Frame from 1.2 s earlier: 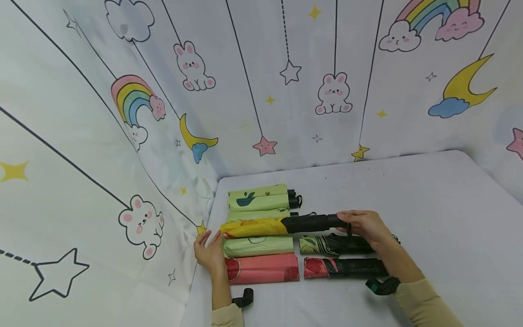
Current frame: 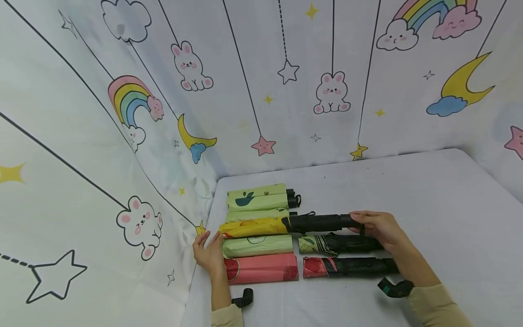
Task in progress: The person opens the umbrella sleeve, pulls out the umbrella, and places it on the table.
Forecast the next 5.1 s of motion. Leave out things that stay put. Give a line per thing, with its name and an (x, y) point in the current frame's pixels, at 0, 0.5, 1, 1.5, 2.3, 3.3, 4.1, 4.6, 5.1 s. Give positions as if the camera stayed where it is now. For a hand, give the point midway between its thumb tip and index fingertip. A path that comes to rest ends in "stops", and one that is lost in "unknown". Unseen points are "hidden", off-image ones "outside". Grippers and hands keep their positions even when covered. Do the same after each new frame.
black and yellow folded umbrella: (319, 223) (325, 222) (330, 223) (338, 225) (348, 226) (344, 228) stops
left hand: (215, 234) (215, 235) (214, 235) (214, 235) (216, 236) (213, 232) (217, 223) (216, 221) (221, 219)
right hand: (353, 217) (359, 217) (368, 218) (375, 219) (383, 220) (377, 217) (341, 207) (320, 207) (305, 210)

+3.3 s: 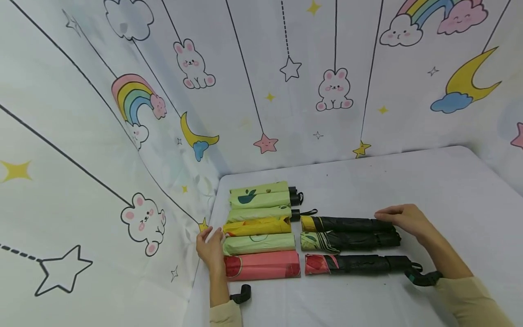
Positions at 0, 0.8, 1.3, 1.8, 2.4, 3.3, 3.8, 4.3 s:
left hand: (216, 229) (220, 221) (219, 219) (224, 217) (228, 216) (224, 218) stops
right hand: (380, 215) (343, 205) (322, 204) (307, 208) (300, 212) (296, 215) (294, 207) (292, 205)

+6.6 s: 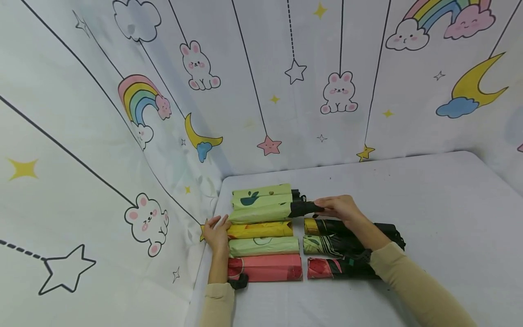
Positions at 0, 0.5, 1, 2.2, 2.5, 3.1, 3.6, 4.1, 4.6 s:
black and red folded umbrella: (306, 208) (308, 207) (311, 208) (316, 206) (319, 207) (323, 204) (326, 204) (331, 204) (337, 205)
right hand: (318, 202) (322, 202) (328, 201) (339, 201) (345, 199) (354, 197) (362, 198) (371, 198) (379, 201)

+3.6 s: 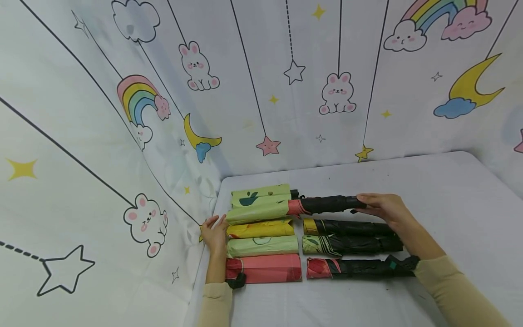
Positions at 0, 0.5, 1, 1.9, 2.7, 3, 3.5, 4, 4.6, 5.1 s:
black and red folded umbrella: (325, 204) (331, 204) (339, 207) (350, 213) (351, 213) (345, 211) stops
left hand: (222, 220) (222, 220) (222, 220) (222, 221) (222, 221) (221, 219) (221, 216) (223, 213) (227, 210) (227, 205)
right hand: (361, 198) (369, 198) (378, 200) (387, 205) (386, 211) (384, 210) (372, 198) (345, 192) (316, 189) (306, 195)

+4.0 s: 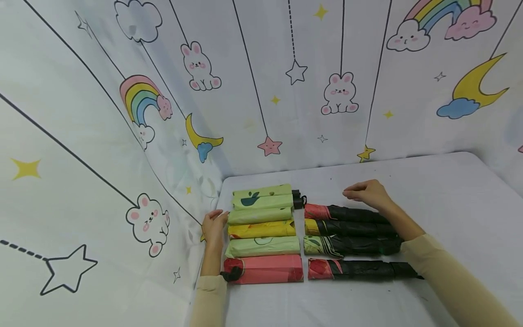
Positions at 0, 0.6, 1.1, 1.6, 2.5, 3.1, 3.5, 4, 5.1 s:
left hand: (225, 213) (229, 210) (229, 205) (231, 204) (232, 204) (231, 206) (230, 207) stops
right hand: (347, 192) (318, 189) (308, 195) (305, 198) (301, 203) (299, 198) (295, 192) (294, 191) (304, 187)

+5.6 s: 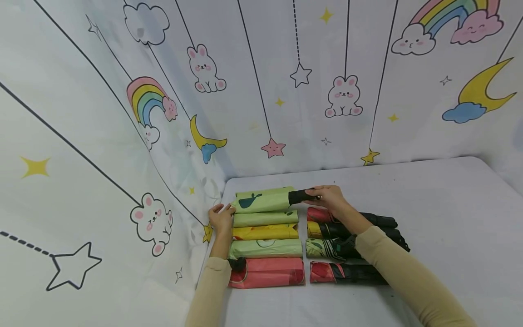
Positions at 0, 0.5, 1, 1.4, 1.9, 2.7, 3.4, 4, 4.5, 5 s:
black folded umbrella: (302, 195) (306, 195) (309, 195) (311, 195) (314, 194) (317, 194) (320, 195) (324, 194) (327, 195) (331, 196)
right hand: (312, 190) (318, 189) (323, 190) (326, 189) (330, 189) (338, 188) (345, 189) (352, 188) (358, 190) (364, 191)

